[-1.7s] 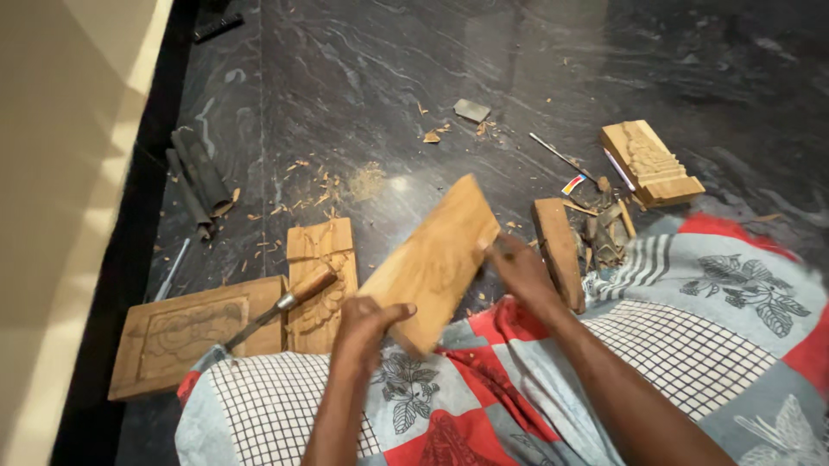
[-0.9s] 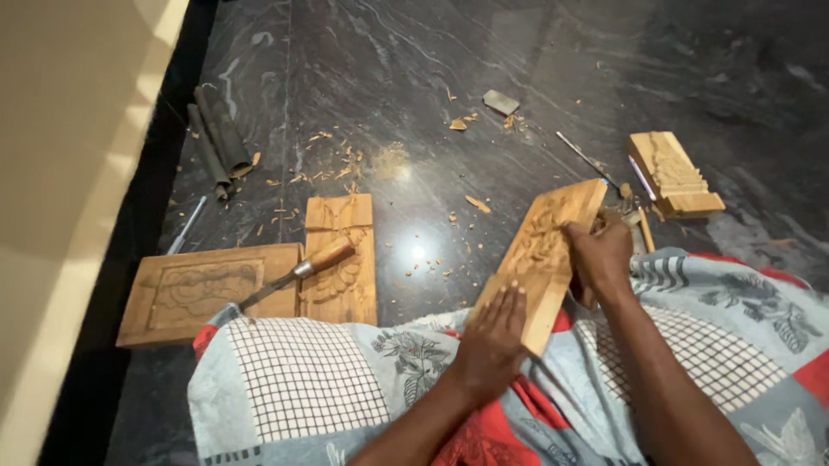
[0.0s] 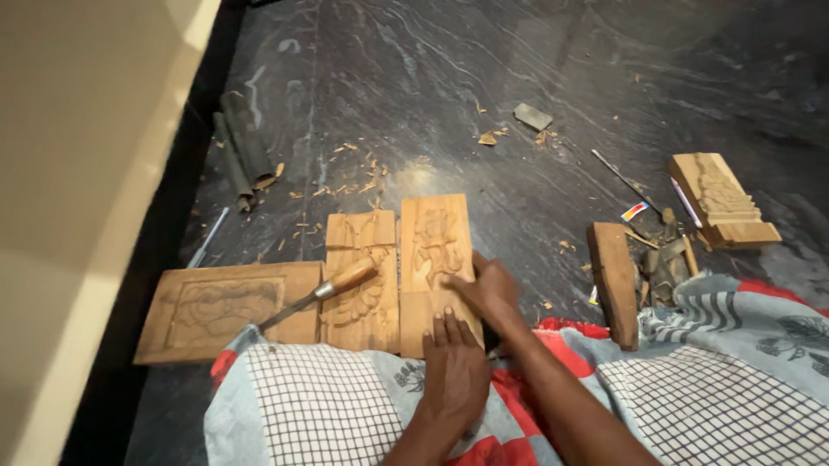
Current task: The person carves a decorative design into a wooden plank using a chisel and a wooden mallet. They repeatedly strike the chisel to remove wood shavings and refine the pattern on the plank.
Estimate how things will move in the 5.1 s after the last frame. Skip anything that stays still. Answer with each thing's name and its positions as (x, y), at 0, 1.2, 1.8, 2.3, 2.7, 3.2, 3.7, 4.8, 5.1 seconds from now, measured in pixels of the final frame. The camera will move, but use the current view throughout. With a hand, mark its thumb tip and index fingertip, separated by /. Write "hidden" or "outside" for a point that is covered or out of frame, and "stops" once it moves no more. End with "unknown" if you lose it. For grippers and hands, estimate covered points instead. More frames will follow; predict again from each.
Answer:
light wooden plank with flower carving: (438, 274) (437, 294) stops
small wooden stick tool: (689, 255) (689, 255) (689, 255) (689, 255) (689, 255) (652, 250) (607, 243) (478, 282) (476, 278)
left hand: (479, 356)/(459, 320) (429, 409)/(417, 391) (460, 364)/(445, 326) (499, 345)/(462, 303) (490, 335)/(443, 309) (501, 363)/(441, 319) (495, 321)/(425, 278) (488, 300)/(426, 267) (490, 306)/(430, 264)
right hand: (449, 278)/(465, 255) (484, 418)/(490, 395) (479, 338)/(485, 325) (764, 142)/(769, 140) (697, 243)/(709, 240) (690, 258)/(705, 253) (600, 248)/(601, 234) (490, 297)/(476, 273) (486, 286)/(475, 267)

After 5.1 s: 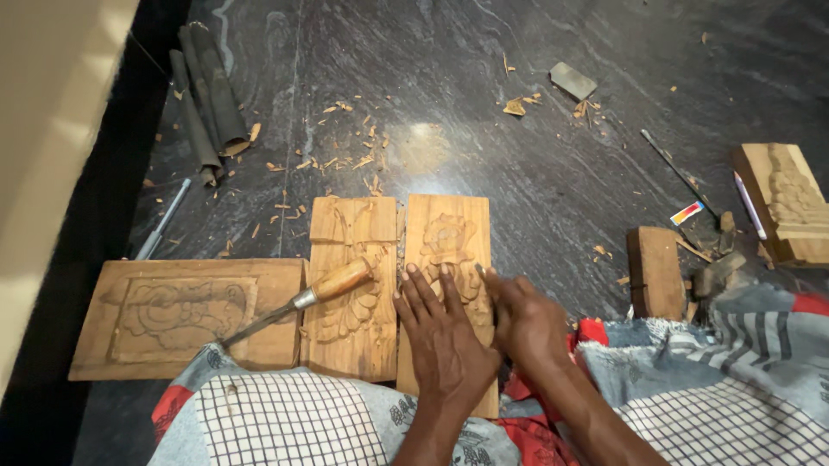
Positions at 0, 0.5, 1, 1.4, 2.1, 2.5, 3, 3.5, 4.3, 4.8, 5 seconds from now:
small wooden stick tool: (487, 282) (495, 289) (488, 281) (486, 283) (485, 278) (481, 280) (477, 275) (479, 275) (481, 262) (479, 268) (483, 271)
right hand: (499, 293)/(487, 271) (497, 295)/(495, 274) (499, 306)/(488, 282) (487, 305)/(485, 287) (488, 302)/(483, 287) (487, 299)/(481, 281) (490, 301)/(479, 276) (481, 294)/(483, 283) (487, 268)/(488, 262) (482, 290)/(480, 276) (495, 292)/(486, 270)

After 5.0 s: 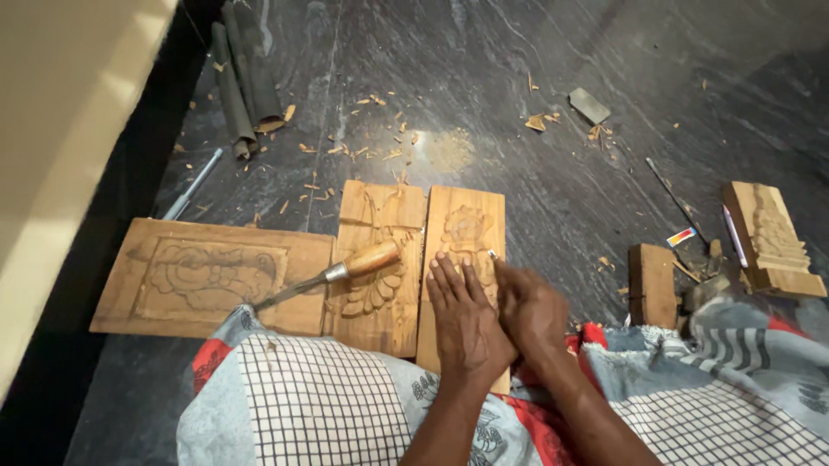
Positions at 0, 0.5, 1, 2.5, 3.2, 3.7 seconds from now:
right hand: (505, 284)/(499, 262) (503, 294)/(493, 265) (502, 291)/(495, 266) (484, 286)/(482, 268) (481, 278)/(489, 270) (500, 294)/(494, 270)

